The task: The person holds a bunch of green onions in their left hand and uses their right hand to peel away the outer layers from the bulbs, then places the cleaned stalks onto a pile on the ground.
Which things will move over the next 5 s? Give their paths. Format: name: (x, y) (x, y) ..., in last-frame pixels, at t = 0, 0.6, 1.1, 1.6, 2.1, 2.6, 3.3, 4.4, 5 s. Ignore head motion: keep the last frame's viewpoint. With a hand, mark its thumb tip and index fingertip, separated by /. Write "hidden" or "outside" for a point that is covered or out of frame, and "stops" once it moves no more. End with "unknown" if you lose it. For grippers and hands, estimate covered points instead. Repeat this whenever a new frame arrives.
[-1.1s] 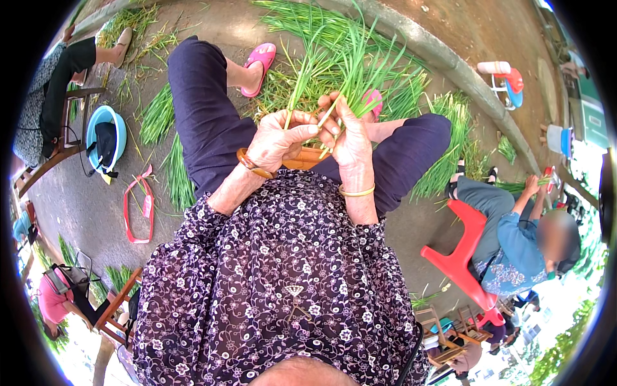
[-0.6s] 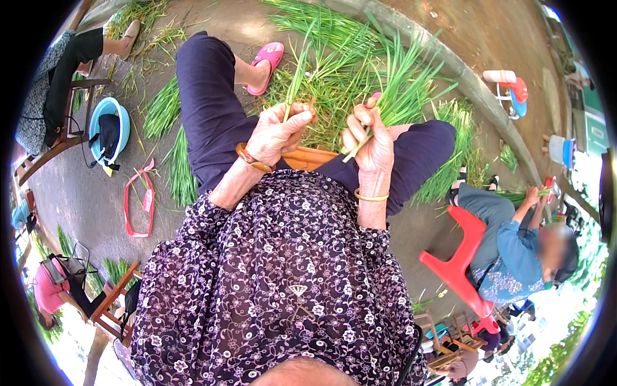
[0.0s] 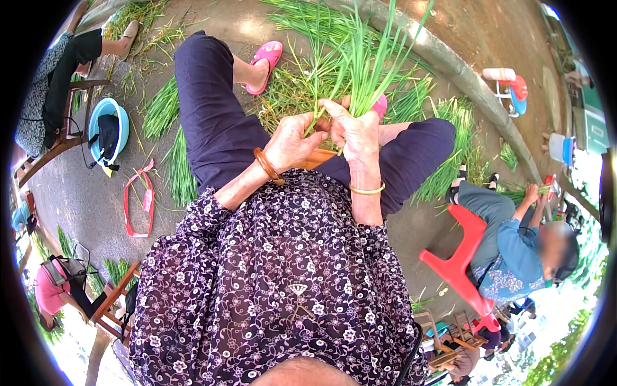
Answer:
bunch of green onions: (366, 89) (396, 96) (397, 96) (389, 95) (375, 91) (418, 111) (412, 116) (393, 105) (379, 104)
single green onion stalk: (317, 95) (349, 115) (349, 115) (345, 114) (341, 98) (313, 86) (305, 90) (314, 88) (317, 92)
left hand: (326, 136)/(325, 128) (297, 80)/(292, 74) (286, 82)/(290, 66) (297, 87)/(298, 73) (323, 125)/(320, 116) (304, 107)/(308, 107) (298, 111)/(305, 108) (303, 121)/(313, 118) (307, 119)/(314, 117)
right hand: (331, 101)/(343, 109) (363, 101)/(374, 103) (362, 100)/(373, 102) (355, 99)/(367, 102) (348, 96)/(353, 105) (403, 106)/(393, 107) (400, 110)/(390, 104) (367, 107)/(363, 102) (357, 106)/(352, 101)

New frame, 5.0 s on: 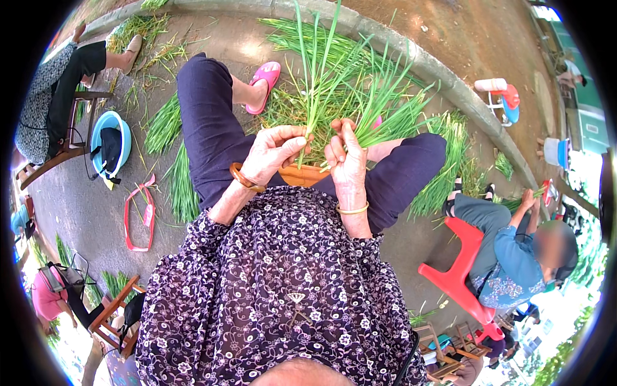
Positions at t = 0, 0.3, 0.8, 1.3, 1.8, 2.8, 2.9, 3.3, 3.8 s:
bunch of green onions: (371, 124) (358, 119) (361, 116) (362, 119) (355, 120) (377, 109) (385, 111) (338, 104) (360, 103)
single green onion stalk: (312, 114) (314, 116) (327, 116) (325, 120) (317, 114) (340, 127) (344, 129) (320, 122) (338, 120)
left hand: (303, 140)/(310, 137) (306, 140)/(312, 137) (306, 139)/(310, 139) (314, 147)/(318, 144) (310, 142)/(312, 138) (304, 150)/(309, 149) (299, 145)/(302, 148) (320, 127)/(329, 122) (308, 137)/(319, 148)
right hand: (350, 126)/(345, 121) (336, 128)/(333, 122) (330, 124)/(333, 118) (330, 123)/(337, 121) (324, 127)/(327, 123) (353, 113)/(351, 106) (361, 113)/(356, 106) (331, 117)/(319, 111) (347, 112)/(338, 108)

